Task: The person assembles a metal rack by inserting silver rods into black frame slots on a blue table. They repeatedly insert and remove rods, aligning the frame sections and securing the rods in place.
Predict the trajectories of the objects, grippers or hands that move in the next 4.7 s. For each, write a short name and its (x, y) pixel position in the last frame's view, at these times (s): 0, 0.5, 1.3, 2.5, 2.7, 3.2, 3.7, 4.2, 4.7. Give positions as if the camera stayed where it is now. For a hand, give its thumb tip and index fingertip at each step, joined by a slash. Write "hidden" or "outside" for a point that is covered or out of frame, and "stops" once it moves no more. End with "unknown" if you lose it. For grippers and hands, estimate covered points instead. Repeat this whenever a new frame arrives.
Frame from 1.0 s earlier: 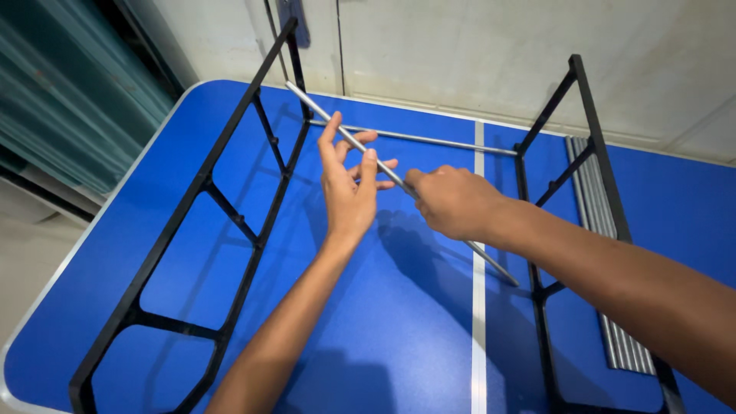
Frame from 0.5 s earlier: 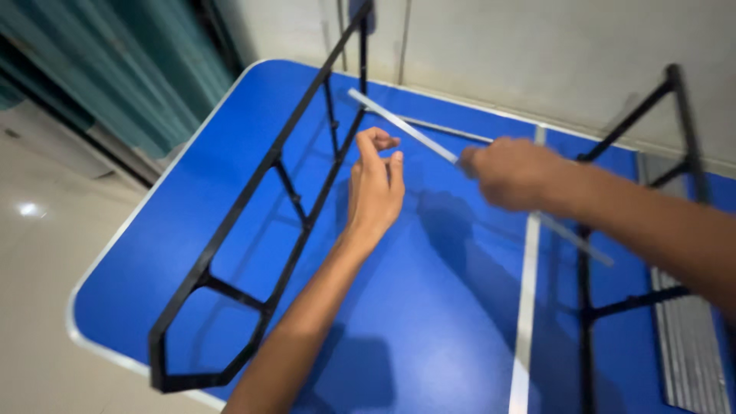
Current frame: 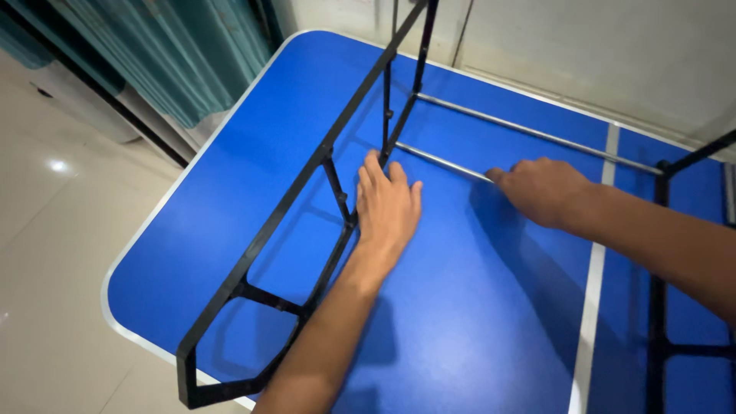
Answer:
silver metal rod: (523, 189) (505, 196) (504, 202) (521, 192) (523, 194) (522, 188) (523, 190) (525, 192) (578, 188)
black rack side frame: (701, 276) (701, 276) (701, 276) (701, 276) (701, 276) (686, 308) (709, 316) (709, 310) (701, 311)
black rack side frame: (337, 187) (336, 193) (334, 193) (345, 163) stops
left hand: (420, 184)/(395, 169) (414, 183)/(389, 175) (414, 183)/(390, 176) (547, 230)/(550, 209) (624, 251)/(635, 228) (626, 228)/(640, 227) (624, 230)/(639, 230) (619, 227)/(636, 227) (688, 270)/(699, 261)
right hand: (523, 189)/(494, 173) (510, 197)/(479, 172) (509, 205)/(482, 182) outside (675, 265)/(688, 245) (650, 275)/(676, 243) (649, 277)/(676, 239) (647, 277)/(680, 238) outside

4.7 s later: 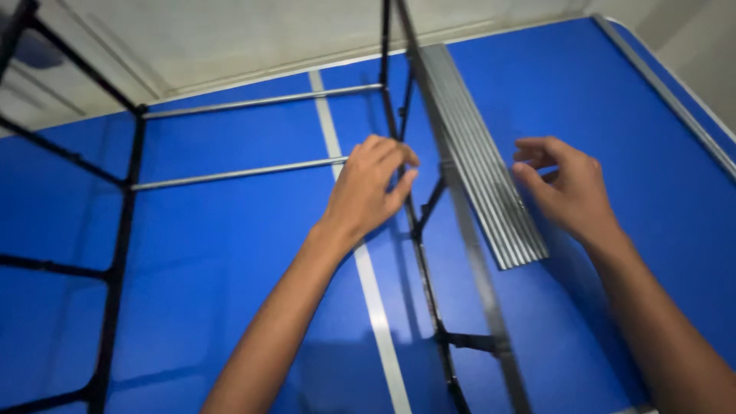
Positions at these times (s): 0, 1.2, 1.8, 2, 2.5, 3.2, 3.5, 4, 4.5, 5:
silver metal rod: (270, 170) (279, 193) (279, 193) (264, 171) (252, 177) stops
silver metal rod: hidden (508, 107) (499, 98) (510, 98) (599, 231) (199, 203) (234, 212) (286, 236) (299, 236) (301, 237)
silver metal rod: (265, 101) (265, 101) (265, 101) (256, 101) (241, 107) stops
black rack side frame: (432, 205) (421, 228) (425, 227) (416, 185) (415, 200) stops
black rack side frame: (40, 266) (40, 266) (40, 266) (55, 272) (61, 273) stops
left hand: (406, 176)/(406, 164) (410, 278)/(428, 249) (423, 280)/(426, 261) (420, 216)/(413, 200) (349, 225)/(337, 192) (195, 293)/(152, 281) (208, 315)/(155, 301) (209, 337)/(153, 311) (203, 338)/(148, 327) (201, 339)/(150, 331)
right hand: (514, 171)/(516, 146) (533, 175)/(532, 158) (517, 173)/(521, 160) (525, 178)/(531, 153) (588, 304)/(587, 217) (238, 232)/(214, 206) (281, 231)/(262, 216) (292, 251)/(285, 241) (302, 245)/(301, 241) (304, 245)/(306, 245)

